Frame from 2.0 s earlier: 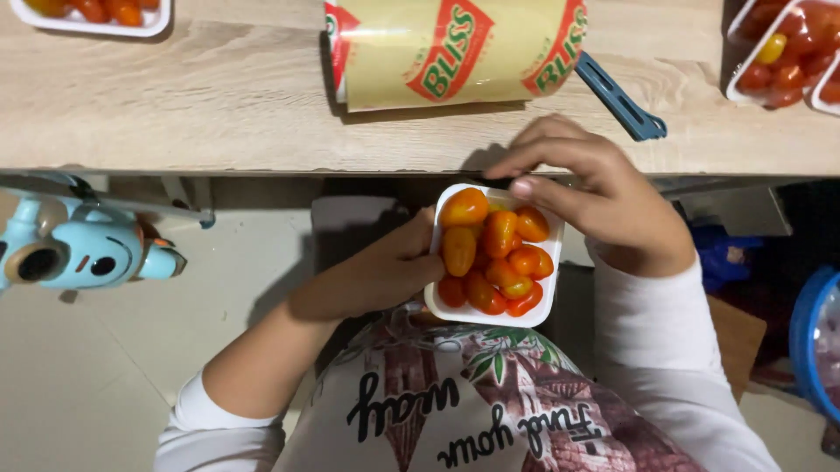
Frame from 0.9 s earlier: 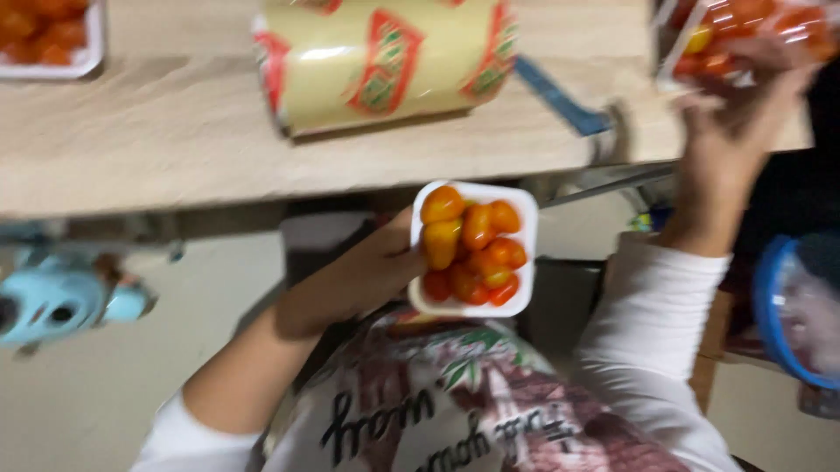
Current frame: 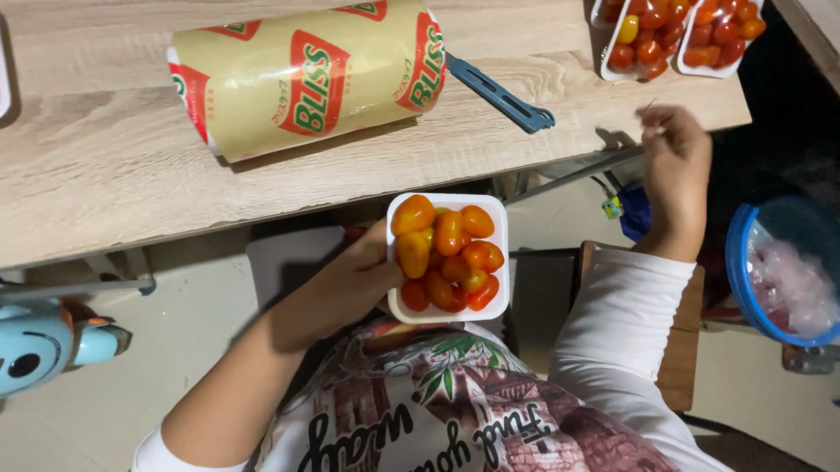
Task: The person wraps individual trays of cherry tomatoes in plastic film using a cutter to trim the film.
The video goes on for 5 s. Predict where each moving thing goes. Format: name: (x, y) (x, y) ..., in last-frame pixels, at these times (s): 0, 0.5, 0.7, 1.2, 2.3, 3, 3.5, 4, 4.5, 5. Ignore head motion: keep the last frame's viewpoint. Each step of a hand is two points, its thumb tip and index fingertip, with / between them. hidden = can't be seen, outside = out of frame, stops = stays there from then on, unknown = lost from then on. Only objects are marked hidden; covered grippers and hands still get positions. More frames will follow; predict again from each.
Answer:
white tray of cherry tomatoes: (448, 257) (450, 262) (453, 262) (463, 263) (441, 226) (483, 182) (560, 164) (594, 166) (586, 174) (582, 171)
yellow Bliss plastic film roll: (307, 79) (307, 79) (307, 79) (307, 79) (307, 79) (307, 79) (334, 80) (364, 130) (357, 119) (359, 117)
left hand: (420, 256)/(448, 235) (416, 274)/(443, 237) (416, 275)/(446, 242) (436, 268)/(447, 259) (406, 249)/(413, 207) (371, 205)/(341, 158) (233, 136)/(223, 104) (260, 120)/(172, 76) (356, 90)/(362, 86) (377, 114)/(366, 80)
right hand: (653, 132)/(638, 123) (633, 184)/(616, 159) (642, 161)/(645, 119) (462, 257)/(441, 238) (508, 189)/(477, 177) (547, 172)/(502, 161) (619, 171)/(573, 142) (650, 175)/(608, 141) (643, 181)/(599, 154) (640, 178)/(596, 150)

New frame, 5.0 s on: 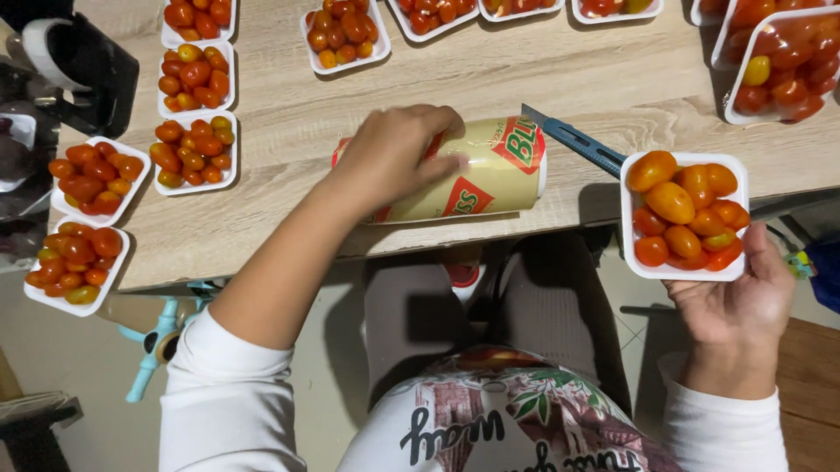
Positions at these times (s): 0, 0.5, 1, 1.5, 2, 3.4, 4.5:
left hand: (458, 165)/(452, 138) (467, 180)/(460, 164) (468, 188)/(465, 161) (466, 183)/(464, 152) (445, 160)/(454, 161) (435, 158)/(440, 163) (455, 162)/(457, 147)

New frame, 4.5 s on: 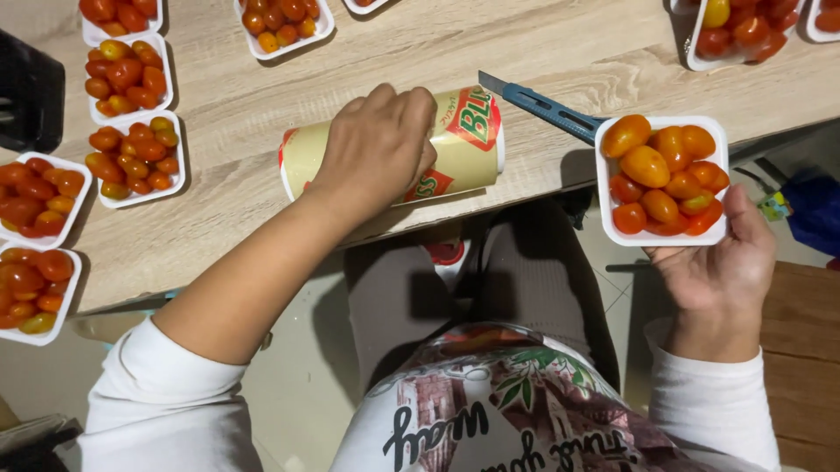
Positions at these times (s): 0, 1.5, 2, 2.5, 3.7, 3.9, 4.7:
white tray of cherry tomatoes: (661, 181) (505, 19) (420, 20) (398, 47) (409, 127) (411, 143) (400, 132)
yellow Bliss plastic film roll: (391, 149) (395, 149) (396, 143) (383, 138) (400, 171) stops
left hand: (412, 141)/(410, 126) (453, 137)/(456, 138) (395, 139)/(389, 132) (407, 119)/(395, 118) (419, 2)/outside outside outside
right hand: (737, 187)/(681, 152) outside outside outside/(408, 3) (376, 37)/(369, 62) (378, 51)/(364, 76) (398, 40)/(383, 60)

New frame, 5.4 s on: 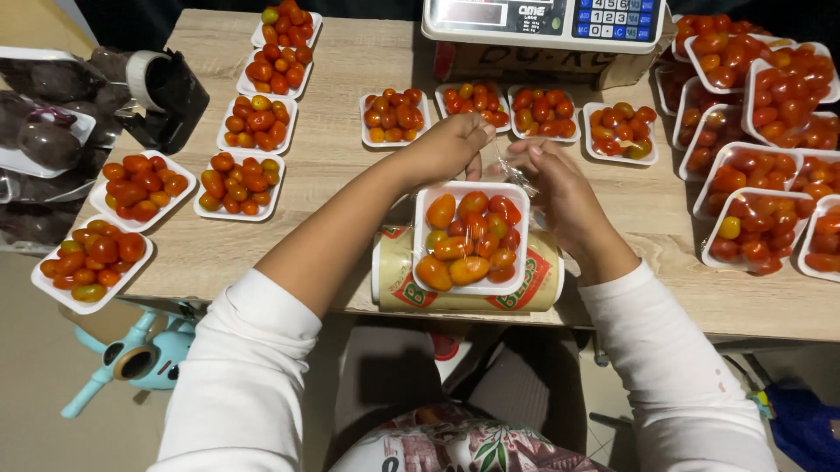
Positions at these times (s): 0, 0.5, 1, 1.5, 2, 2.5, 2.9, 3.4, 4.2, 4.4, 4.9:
left hand: (487, 133)/(492, 147) (488, 132)/(494, 144) (490, 130)/(494, 143) (487, 128)/(492, 141) (479, 126)/(477, 140) (451, 163)/(436, 200) (448, 122)/(443, 136) (436, 133)/(437, 147) (437, 164)/(437, 178) (438, 181)/(434, 193) (445, 201)/(442, 214)
right hand: (531, 149)/(512, 149) (507, 164)/(504, 164) (534, 138)/(528, 143) (515, 121)/(494, 156) (490, 161)/(490, 181) (478, 158)/(476, 182) (487, 162)/(487, 183) (491, 150)/(489, 175) (493, 184)/(485, 177) (495, 193)/(484, 196) (499, 177)/(485, 199)

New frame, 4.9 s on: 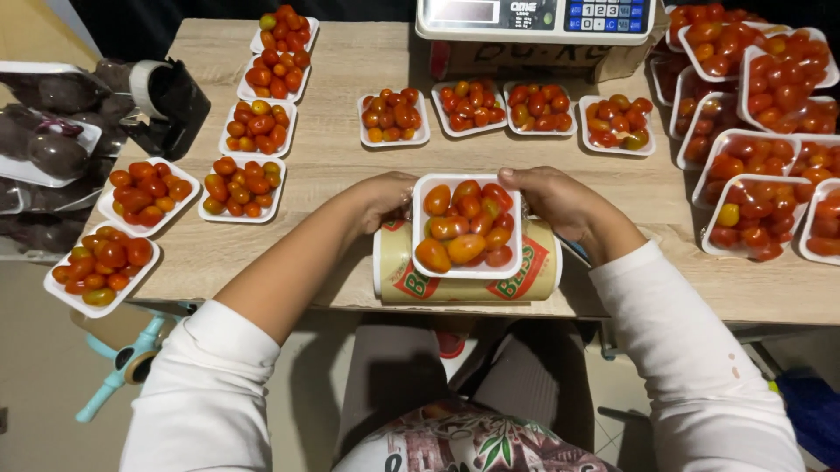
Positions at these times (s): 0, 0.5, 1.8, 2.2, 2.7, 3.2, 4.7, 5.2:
white tray of cherry tomatoes: (466, 226) (466, 226) (467, 216) (469, 221) (460, 307) stops
yellow Bliss plastic film roll: (467, 262) (467, 262) (467, 262) (464, 261) (460, 220) stops
left hand: (443, 194)/(441, 207) (437, 193)/(439, 212) (442, 154)/(452, 176) (442, 155)/(458, 176) (424, 248)/(445, 251) (427, 248)/(445, 258) (435, 254)/(471, 278) (441, 259)/(465, 268)
right hand: (495, 168)/(482, 190) (488, 169)/(485, 198) (537, 164)/(524, 187) (534, 225)/(524, 203) (536, 181)/(525, 179) (560, 306)/(507, 328) (497, 254)/(464, 270) (577, 257)/(580, 224)

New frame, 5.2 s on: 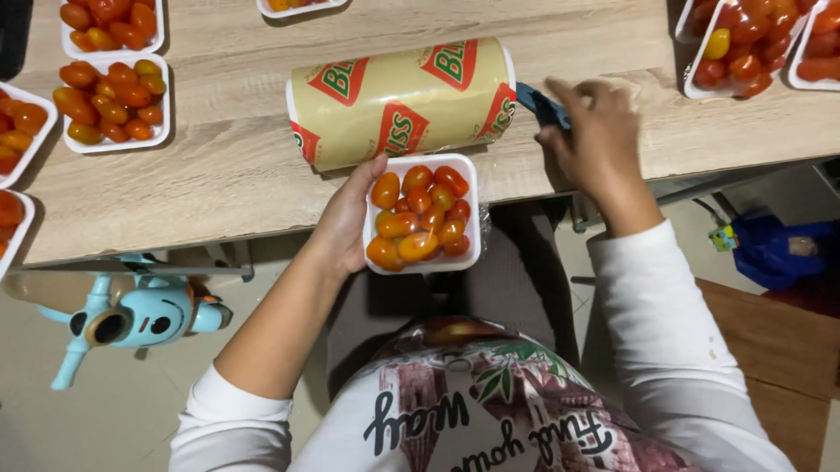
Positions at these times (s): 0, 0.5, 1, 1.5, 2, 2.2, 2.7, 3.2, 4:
white tray of cherry tomatoes: (421, 214) (420, 217) (417, 222) (410, 220) (408, 225) (407, 226) (410, 249) (427, 319) (482, 339)
blue utility cutter: (549, 110) (629, 64) (519, 117) (557, 119) (553, 112) (498, 108) (393, 117) (444, 178) (502, 162)
left hand: (387, 156)/(418, 163) (386, 160)/(422, 154) (387, 166)/(421, 162) (378, 162)/(416, 163) (374, 166)/(419, 185) (375, 166)/(424, 184) (380, 183)/(425, 206) (384, 265)/(428, 262) (448, 309)/(480, 286)
right hand: (547, 130)/(549, 87) (607, 108)/(615, 66) (530, 124)/(516, 117) (533, 139)/(548, 153) (575, 136)/(517, 123) (505, 104)/(496, 116) (385, 118)/(385, 127) (458, 186)/(455, 167) (519, 268)/(512, 276)

